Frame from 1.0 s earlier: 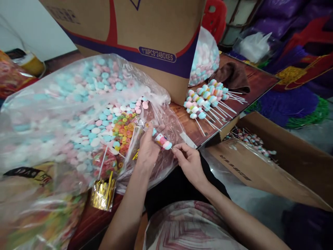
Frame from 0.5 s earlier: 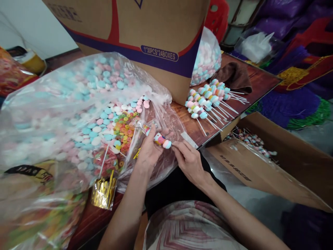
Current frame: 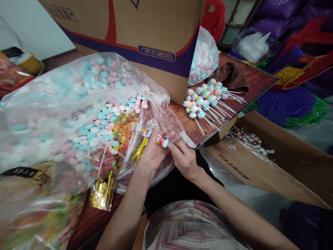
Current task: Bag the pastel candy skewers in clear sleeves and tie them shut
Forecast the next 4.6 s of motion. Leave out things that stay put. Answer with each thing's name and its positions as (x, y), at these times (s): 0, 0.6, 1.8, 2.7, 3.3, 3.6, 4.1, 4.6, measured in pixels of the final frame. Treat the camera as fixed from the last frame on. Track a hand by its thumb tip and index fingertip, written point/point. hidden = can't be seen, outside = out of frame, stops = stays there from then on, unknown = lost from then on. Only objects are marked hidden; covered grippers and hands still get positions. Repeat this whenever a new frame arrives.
pastel candy skewer: (159, 140) (157, 137) (149, 126) (140, 137) (120, 142) (123, 139) (147, 134) (150, 132)
clear printed candy sleeve: (155, 137) (154, 135) (148, 125) (139, 136) (120, 141) (123, 136) (147, 131) (150, 130)
left hand: (158, 128)/(167, 131) (167, 128)/(167, 134) (162, 132)/(164, 133) (147, 145)/(154, 141) (127, 153)/(128, 152) (126, 149)/(125, 152) (145, 148)/(144, 147) (148, 144)/(149, 148)
right hand: (174, 148)/(166, 144) (168, 144)/(170, 150) (164, 149)/(167, 159) (155, 146)/(161, 157) (148, 142)/(147, 146) (148, 142)/(146, 146) (144, 149)/(153, 149) (151, 146)/(155, 150)

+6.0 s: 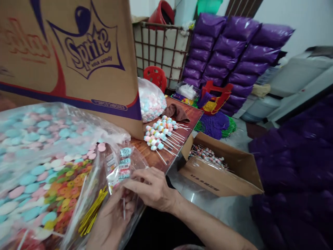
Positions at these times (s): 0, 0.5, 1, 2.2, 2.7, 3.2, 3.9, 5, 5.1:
pastel candy skewer: (124, 165) (129, 160) (151, 164) hidden hidden hidden hidden hidden hidden
clear printed candy sleeve: (124, 163) (128, 158) (151, 163) hidden hidden hidden hidden hidden hidden
clear printed candy sleeve: (111, 164) (111, 164) (111, 164) (129, 184) (135, 181) (135, 183) (126, 178) (121, 180) (121, 180)
left hand: (126, 188)/(122, 182) (134, 177)/(132, 169) (161, 178)/(160, 182) (121, 180)/(121, 181) (117, 184)/(121, 188) (120, 181)/(120, 184) (107, 178)/(104, 180) (109, 178)/(109, 179) (109, 178)/(109, 178)
right hand: (134, 185)/(123, 186) (136, 177)/(135, 179) (166, 178)/(161, 186) (125, 182)/(128, 183) (133, 181)/(136, 186) (139, 178)/(149, 188) (166, 149)/(164, 150) (158, 181)/(156, 186) (157, 182)/(156, 188)

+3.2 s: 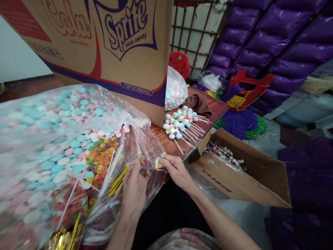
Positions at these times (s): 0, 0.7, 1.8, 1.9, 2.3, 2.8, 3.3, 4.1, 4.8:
clear printed candy sleeve: (153, 164) (143, 157) (139, 160) (139, 160) (138, 160) (137, 162) (136, 156) (133, 149) (121, 161)
pastel candy skewer: hidden hidden (158, 162) (158, 162) (153, 163) (149, 167) (143, 161) (137, 150) (128, 159)
left hand: (143, 159)/(142, 161) (131, 154)/(128, 155) (134, 153)/(133, 155) (134, 153)/(133, 154) (131, 152)/(135, 154) (135, 153)/(142, 156) (143, 155)/(149, 158) (148, 159)/(153, 163) (140, 161)/(145, 162)
right hand: (159, 159)/(167, 170) (184, 139)/(182, 140) (176, 166)/(173, 170) (175, 166)/(174, 171) (170, 168)/(171, 175) (162, 174)/(163, 182) (155, 173)/(157, 182) (153, 174)/(153, 184) (146, 178)/(146, 187)

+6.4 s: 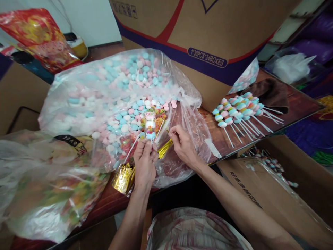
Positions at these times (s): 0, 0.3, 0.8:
clear printed candy sleeve: (150, 124) (167, 122) (182, 121)
pastel candy skewer: (150, 127) (167, 124) (182, 123)
gold twist tie: (168, 142) (174, 139) (175, 134)
left hand: (155, 140)/(151, 143) (169, 138)/(163, 141) (183, 136)/(179, 143)
right hand: (171, 133)/(170, 137) (178, 133)/(182, 128) (183, 137)/(185, 140)

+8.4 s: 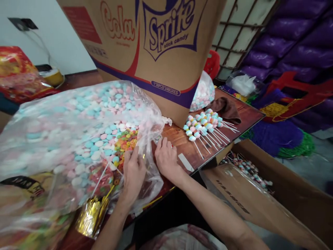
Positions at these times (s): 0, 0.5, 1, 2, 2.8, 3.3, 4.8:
stack of clear printed sleeves: (205, 157) (168, 150) (173, 153) (176, 140) stops
clear printed candy sleeve: hidden hidden hidden (182, 150) (180, 148) (182, 143) (167, 143)
left hand: (140, 155)/(142, 146) (156, 156)/(155, 147) (168, 158)/(169, 150) (184, 151)/(181, 151) (177, 143)/(173, 144) (174, 139)/(169, 139) (162, 136)/(161, 140)
right hand: (164, 147)/(163, 139) (170, 154)/(170, 140) (179, 145)/(176, 148) (186, 153)/(186, 156) (188, 144)/(192, 156) (195, 138)/(198, 150) (214, 159)/(208, 159)

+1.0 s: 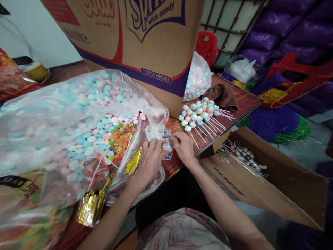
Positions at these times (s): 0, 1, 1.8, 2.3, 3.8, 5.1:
stack of clear printed sleeves: (166, 144) (166, 131) stops
clear printed candy sleeve: hidden (174, 141) (173, 139) (175, 134) (160, 135) (160, 137)
pastel candy skewer: hidden hidden hidden hidden (184, 142) (172, 144)
left hand: (163, 150)/(163, 142) (176, 142)/(173, 142) (169, 134)/(166, 135) (167, 131)/(162, 131) (154, 128)/(154, 133) (164, 132)/(171, 139)
right hand: (173, 137)/(170, 139) (179, 144)/(179, 147) (181, 135)/(185, 147) (189, 128)/(192, 140) (207, 148)/(201, 148) (190, 154)/(187, 159)

